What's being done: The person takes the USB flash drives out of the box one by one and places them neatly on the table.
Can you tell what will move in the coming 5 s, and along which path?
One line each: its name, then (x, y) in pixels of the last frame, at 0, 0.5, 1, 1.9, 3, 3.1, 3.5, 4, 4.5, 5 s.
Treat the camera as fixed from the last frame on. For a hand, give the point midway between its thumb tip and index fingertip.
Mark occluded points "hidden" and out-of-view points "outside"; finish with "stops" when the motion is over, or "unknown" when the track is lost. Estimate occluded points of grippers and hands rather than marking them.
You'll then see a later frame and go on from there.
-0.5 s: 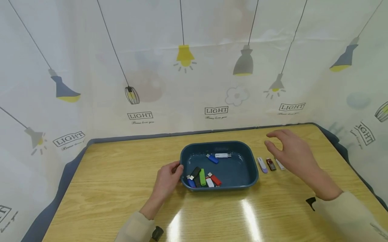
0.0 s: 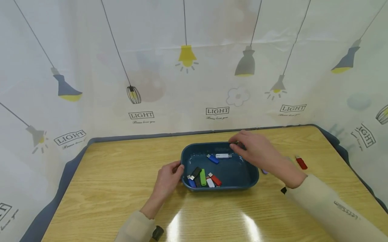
blue USB flash drive: (213, 159) (213, 159) hidden hidden (209, 157) (210, 156) (217, 154) (239, 153) (258, 160) (270, 167)
right hand: (230, 144) (209, 148) (206, 153) (207, 158) (209, 158) (209, 157) (214, 155) (235, 153) (253, 160) (266, 168)

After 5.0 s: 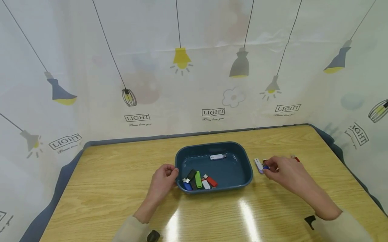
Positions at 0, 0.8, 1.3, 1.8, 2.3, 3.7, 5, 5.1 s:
blue USB flash drive: (266, 167) (268, 179) (267, 181) (267, 181) stops
red USB flash drive: (211, 181) (211, 181) (211, 181) (211, 181) (211, 181) (208, 178) (210, 171) (212, 169)
right hand: (262, 168) (264, 178) (263, 181) (263, 181) (262, 171) (208, 177) (211, 170) (210, 169)

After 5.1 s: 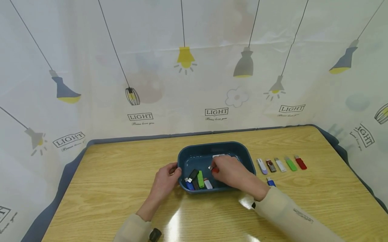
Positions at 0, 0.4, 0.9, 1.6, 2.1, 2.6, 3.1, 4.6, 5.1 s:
red USB flash drive: (215, 169) (224, 165) (243, 162) (267, 165) (281, 172) (284, 181) (282, 183) stops
right hand: (213, 169) (220, 164) (239, 163) (261, 165) (275, 171) (276, 175) (275, 177) (274, 163) (246, 148)

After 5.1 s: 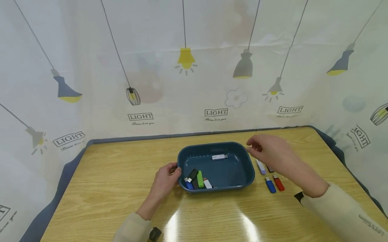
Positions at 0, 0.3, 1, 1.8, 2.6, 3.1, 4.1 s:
black USB flash drive: (193, 175) (193, 175) (193, 175) (191, 176) (197, 172) (204, 164) (239, 161)
right hand: (246, 148) (224, 147) (192, 166) (190, 176) (197, 170) (203, 166) (235, 161)

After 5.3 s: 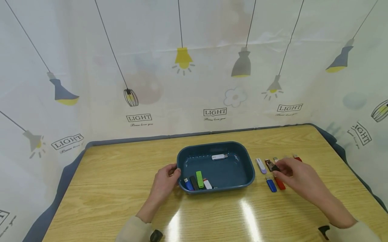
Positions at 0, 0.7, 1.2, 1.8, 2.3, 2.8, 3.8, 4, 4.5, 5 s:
black USB flash drive: (276, 169) (289, 175) (289, 177) (289, 178) (289, 179) stops
right hand: (271, 169) (283, 175) (284, 177) (284, 178) (284, 176) (268, 161) (214, 171) (210, 172) (207, 181) (209, 179)

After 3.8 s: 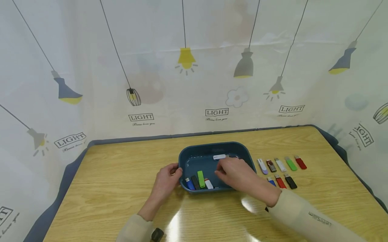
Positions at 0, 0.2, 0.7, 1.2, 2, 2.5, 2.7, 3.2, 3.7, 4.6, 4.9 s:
white and red USB flash drive: (209, 184) (209, 184) (209, 181) (209, 179) (227, 168) (243, 167) (251, 166) (272, 166) (287, 166) (300, 173) (301, 177)
right hand: (216, 171) (212, 172) (208, 181) (210, 179) (222, 166) (239, 165) (247, 164) (266, 164) (282, 166) (295, 171) (294, 173)

